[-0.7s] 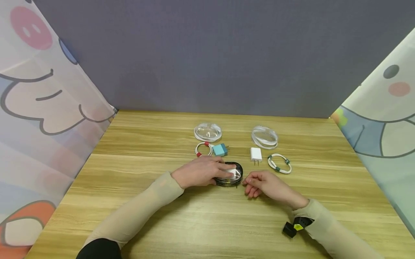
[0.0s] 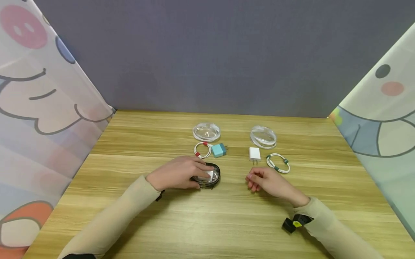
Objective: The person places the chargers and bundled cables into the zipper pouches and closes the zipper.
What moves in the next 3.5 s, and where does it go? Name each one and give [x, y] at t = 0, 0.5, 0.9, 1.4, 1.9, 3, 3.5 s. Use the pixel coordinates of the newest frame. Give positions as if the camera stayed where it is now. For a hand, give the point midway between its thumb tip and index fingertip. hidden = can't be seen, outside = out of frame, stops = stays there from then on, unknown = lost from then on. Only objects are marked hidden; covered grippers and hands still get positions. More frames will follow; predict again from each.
black zipper pouch with clear lid: [206, 175] [188, 166] [176, 158] [161, 151] [159, 149] [155, 150] [155, 150]
left hand: [203, 187] [184, 177] [173, 169] [156, 160] [161, 156] [195, 133] [201, 130]
right hand: [249, 183] [249, 180] [250, 179] [250, 177] [249, 176] [233, 158] [222, 146]

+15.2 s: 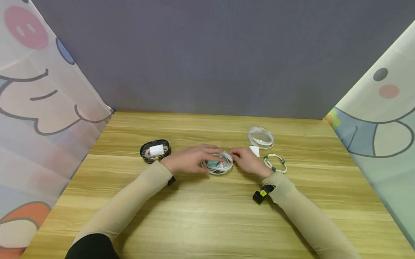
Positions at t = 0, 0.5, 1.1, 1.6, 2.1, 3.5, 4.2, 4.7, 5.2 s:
right hand: [229, 158] [229, 159] [230, 161] [231, 161] [231, 162] [233, 176] [235, 162] [235, 161] [236, 167]

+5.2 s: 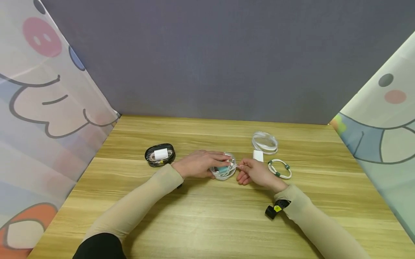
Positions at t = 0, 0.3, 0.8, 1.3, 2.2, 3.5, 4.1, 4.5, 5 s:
right hand: [240, 171] [238, 175] [235, 179] [239, 170] [238, 171] [242, 171] [240, 169] [242, 170] [243, 176]

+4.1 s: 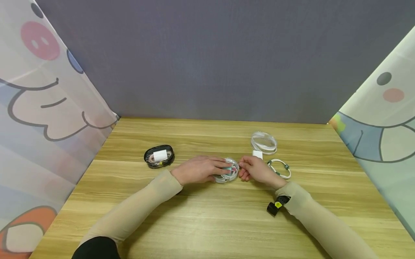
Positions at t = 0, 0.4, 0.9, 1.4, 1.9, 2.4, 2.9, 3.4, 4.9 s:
clear pouch with white zipper: [226, 170] [226, 171] [226, 169] [225, 170] [225, 170] [225, 169] [221, 165] [210, 154] [201, 145]
coiled white cable with red ties: [227, 171] [227, 171] [227, 170] [226, 170] [227, 171] [226, 169] [222, 166] [212, 155] hidden
left hand: [223, 180] [223, 180] [223, 178] [223, 178] [223, 178] [224, 178] [220, 172] [214, 161] [231, 156]
right hand: [240, 169] [241, 170] [243, 177] [241, 181] [240, 181] [240, 178] [245, 176] [252, 171] [272, 141]

